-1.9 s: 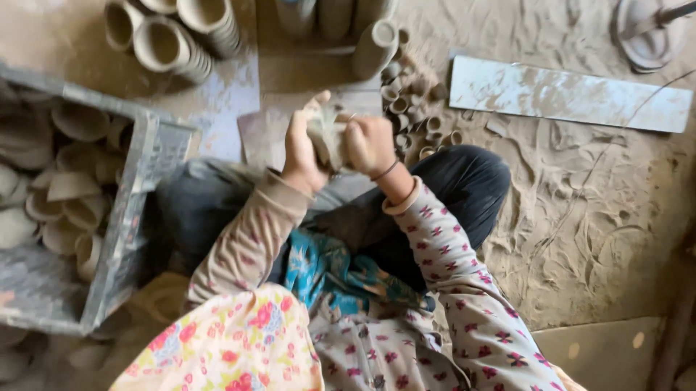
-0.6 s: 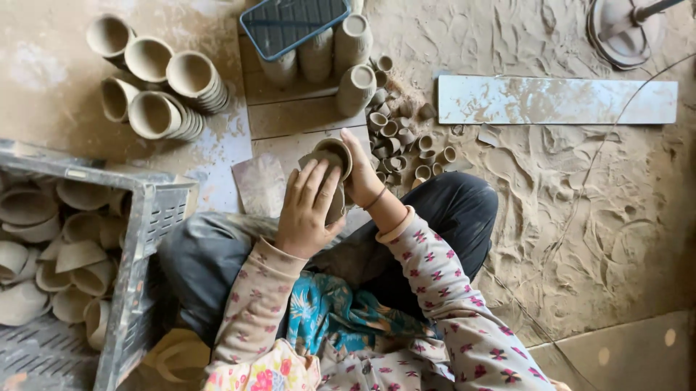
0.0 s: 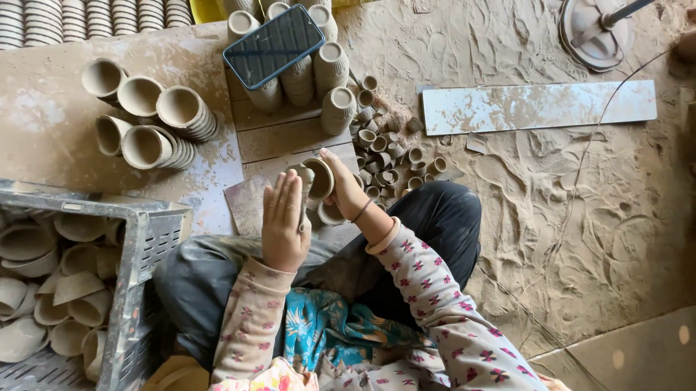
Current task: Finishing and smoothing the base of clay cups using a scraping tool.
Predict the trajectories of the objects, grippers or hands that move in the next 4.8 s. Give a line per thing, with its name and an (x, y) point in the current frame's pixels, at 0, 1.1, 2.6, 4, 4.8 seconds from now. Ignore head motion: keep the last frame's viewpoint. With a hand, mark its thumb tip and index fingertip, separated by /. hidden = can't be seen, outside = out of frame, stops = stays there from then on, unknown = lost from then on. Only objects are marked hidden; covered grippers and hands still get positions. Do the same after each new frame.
small ribbed clay cup: (316, 178) (318, 189) (316, 192) (316, 192) (324, 186)
grey sandpaper sheet: (303, 190) (316, 209) (290, 209) (308, 215) (323, 213)
left hand: (305, 214)/(299, 179) (330, 223)/(329, 196) (318, 229)/(322, 211) (321, 227)/(327, 223) (327, 232)/(330, 201)
right hand: (326, 151)/(312, 169) (324, 163)/(308, 172) (314, 171)/(302, 187) (316, 166)/(302, 179) (346, 151)/(314, 173)

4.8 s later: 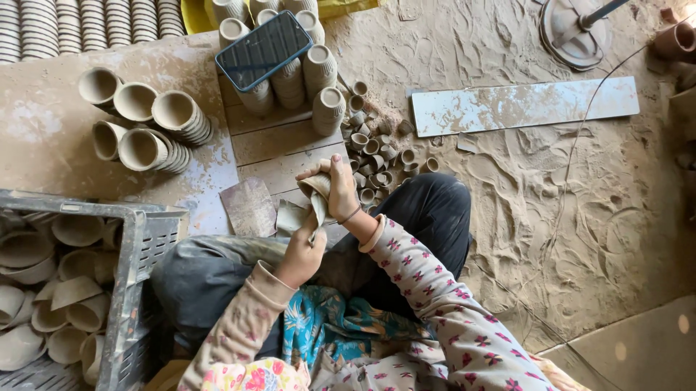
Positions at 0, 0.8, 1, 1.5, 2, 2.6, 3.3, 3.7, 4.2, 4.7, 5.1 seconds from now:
grey sandpaper sheet: (316, 213) (296, 191) (307, 199) (314, 198) (298, 194) (321, 197) (320, 197) (318, 196) (302, 195) (320, 195) (303, 191)
left hand: (321, 231)/(322, 200) (306, 220)/(311, 192) (311, 227)/(317, 195) (318, 218)/(322, 187) (302, 214)/(307, 182) (321, 221)/(331, 191) (321, 222)/(334, 193) (320, 218)/(328, 190) (303, 215)/(307, 183) (323, 215)/(331, 189) (303, 211)/(308, 180)
right hand: (336, 152)/(306, 175) (335, 153)/(310, 170) (344, 142)/(309, 165) (331, 161)/(309, 177) (327, 167)/(304, 177) (321, 165)/(299, 180) (324, 169)/(308, 181) (321, 167)/(311, 180) (330, 158)/(314, 173) (315, 168)/(304, 186) (329, 162)/(315, 172)

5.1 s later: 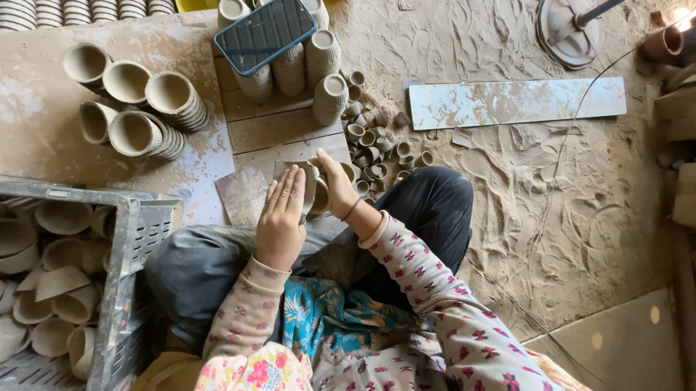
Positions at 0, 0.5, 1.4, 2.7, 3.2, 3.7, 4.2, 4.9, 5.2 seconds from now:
small ribbed clay cup: (313, 176) (327, 166) (326, 175) hidden (296, 178) (305, 168) (283, 182) (294, 212) (291, 213)
grey sandpaper sheet: (296, 182) (290, 187) (302, 190) (322, 187) (267, 185) (252, 190) (245, 189) (252, 194) (251, 194)
left hand: (296, 203)/(301, 172) (303, 207)/(299, 178) (303, 208)/(309, 180) (322, 211)/(337, 185) (263, 206)/(263, 164) (262, 209)/(252, 172) (258, 204)/(247, 168) (213, 206)/(173, 165) (240, 212)/(206, 171)
right hand: (322, 152)/(307, 163) (340, 140)/(319, 148) (336, 152)/(316, 158) (320, 158)/(306, 168) (319, 148)/(287, 149) (326, 140)/(299, 151) (298, 167)/(287, 174) (275, 190)/(269, 188) (273, 190)/(267, 188)

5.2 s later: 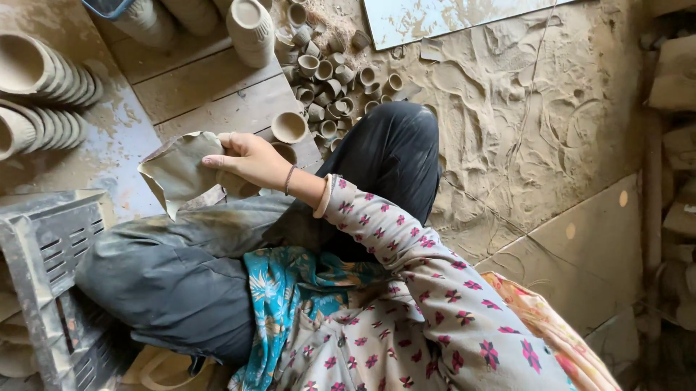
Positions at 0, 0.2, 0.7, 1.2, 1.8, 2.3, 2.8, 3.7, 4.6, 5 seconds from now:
small ribbed clay cup: (237, 184) (237, 183) (239, 178) (241, 190) (240, 180) (242, 177) (254, 161) (216, 134) (226, 135) (229, 137)
grey sandpaper sheet: (181, 171) (179, 169) (180, 163) (182, 181) (189, 172) (189, 158) (203, 131) (184, 157) (177, 166) (198, 167)
left hand: (139, 216)/(72, 172) (158, 223)/(103, 182) (180, 297)/(142, 268) (157, 289)/(111, 264) (140, 281)/(88, 252) (116, 191)/(10, 127) (190, 160)/(151, 124) (189, 168)/(157, 136) (208, 159)/(191, 138) (221, 157)/(205, 137)
right hand: (206, 160)/(201, 159) (204, 160)/(206, 159) (204, 157)/(213, 159) (206, 167)/(204, 163) (213, 161)/(213, 161) (217, 151)/(211, 149) (241, 118)/(236, 121) (233, 132)/(214, 121) (239, 156)/(226, 137) (239, 151)/(226, 138)

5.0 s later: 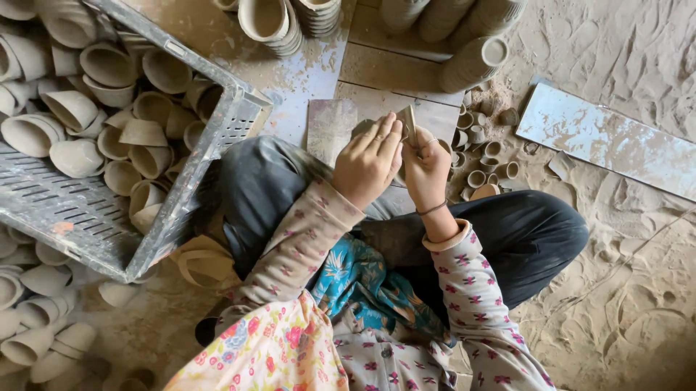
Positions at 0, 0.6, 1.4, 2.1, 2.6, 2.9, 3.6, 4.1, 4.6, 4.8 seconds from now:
grey sandpaper sheet: (372, 134) (361, 135) (380, 122) (374, 132) (380, 127) (378, 115) (375, 103) (360, 122) (358, 129) (352, 135)
left hand: (396, 138)/(395, 116) (399, 139)/(395, 118) (398, 134)/(399, 113) (397, 136)/(394, 117) (392, 131)/(390, 113) (375, 113)/(377, 117) (380, 123)/(392, 90) (397, 137)/(399, 104) (391, 129)/(386, 106) (397, 141)/(389, 115)
right hand: (402, 142)/(403, 126) (405, 140)/(404, 135) (403, 139)/(403, 139) (398, 141)/(398, 136) (398, 138)/(400, 123) (409, 134)/(414, 115) (416, 140)/(419, 116) (403, 142)/(403, 120) (396, 144)/(398, 127) (398, 143)/(401, 122)

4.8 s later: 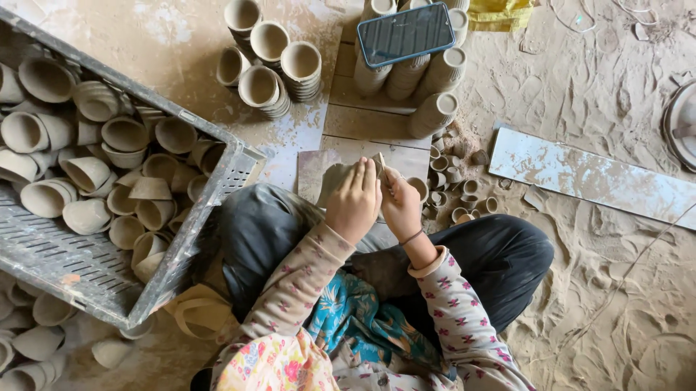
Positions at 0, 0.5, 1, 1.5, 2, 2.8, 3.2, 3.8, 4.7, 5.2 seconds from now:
grey sandpaper sheet: (338, 179) (352, 166) (355, 161) (352, 162) (356, 162) (353, 167) (344, 161) (348, 153) (352, 157) (347, 161)
left hand: (377, 181)/(367, 160) (363, 167)/(361, 151) (371, 173)/(368, 147) (363, 165)/(366, 148) (355, 167)/(359, 154) (361, 171)/(365, 153) (353, 166)/(355, 148) (352, 167)/(356, 144) (361, 168)/(354, 143) (367, 169)/(363, 144)
right hand: (378, 184)/(379, 166) (370, 186)/(372, 169) (385, 176)/(378, 162) (381, 179)/(377, 163) (373, 180)/(372, 163) (374, 177)/(372, 166) (400, 166)/(391, 157) (388, 174)/(386, 154) (374, 181)/(375, 173) (374, 180)/(372, 174)

